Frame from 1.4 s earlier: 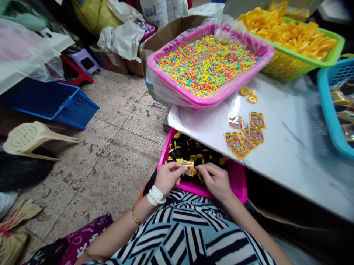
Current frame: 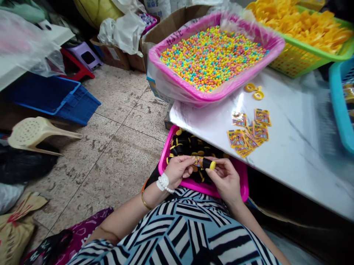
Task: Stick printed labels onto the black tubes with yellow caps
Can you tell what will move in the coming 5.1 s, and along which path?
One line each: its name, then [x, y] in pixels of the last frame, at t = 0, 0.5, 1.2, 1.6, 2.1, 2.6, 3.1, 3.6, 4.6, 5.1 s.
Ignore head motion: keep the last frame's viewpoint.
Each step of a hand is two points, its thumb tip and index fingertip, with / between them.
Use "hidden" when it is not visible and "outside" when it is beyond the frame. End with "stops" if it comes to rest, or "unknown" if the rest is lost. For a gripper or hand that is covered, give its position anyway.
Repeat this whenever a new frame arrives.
yellow printed label: [198, 162] [193, 164] [199, 163] [199, 169] [198, 168] [197, 171] [198, 174] [200, 169] hidden hidden
black tube with yellow cap: [207, 163] [197, 166] [202, 165] [201, 170] [199, 170] [198, 173] [199, 175] [200, 171] hidden hidden
yellow printed label: hidden hidden hidden hidden hidden hidden hidden hidden [261, 131] [202, 169]
left hand: [198, 158]/[197, 162] [204, 171]/[199, 166] [207, 166]/[203, 165] [203, 162]/[197, 167] [200, 164]/[196, 171] [200, 164]/[197, 172] [200, 163]/[191, 176] [200, 162]/[192, 176] [205, 158]/[204, 163] [199, 165]/[197, 168]
right hand: [208, 169]/[213, 165] [204, 173]/[203, 164] [202, 174]/[205, 161] [203, 176]/[202, 167] [204, 176]/[204, 173] [203, 179]/[200, 172] [203, 182]/[201, 178] [202, 178]/[203, 169] [271, 133]/[270, 133] [205, 168]/[200, 168]

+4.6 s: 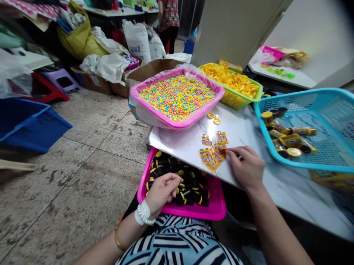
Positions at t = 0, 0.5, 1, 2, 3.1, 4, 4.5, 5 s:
yellow printed label: [222, 149] [181, 188] [177, 189] [182, 191] [176, 192] [178, 187] [174, 186] [179, 193]
left hand: [182, 177]/[182, 182] [178, 185]/[177, 189] [171, 183]/[173, 187] [182, 185]/[179, 187] [175, 189]/[172, 191] [177, 183]/[174, 185] [178, 186]/[177, 181] [185, 192]/[185, 188]
right hand: [228, 151]/[228, 151] [183, 188]/[180, 189] [181, 186]/[181, 197] [205, 156]/[207, 151] [188, 195]/[181, 189] [187, 194]/[187, 184] [183, 197]/[184, 183] [188, 202]/[186, 193]

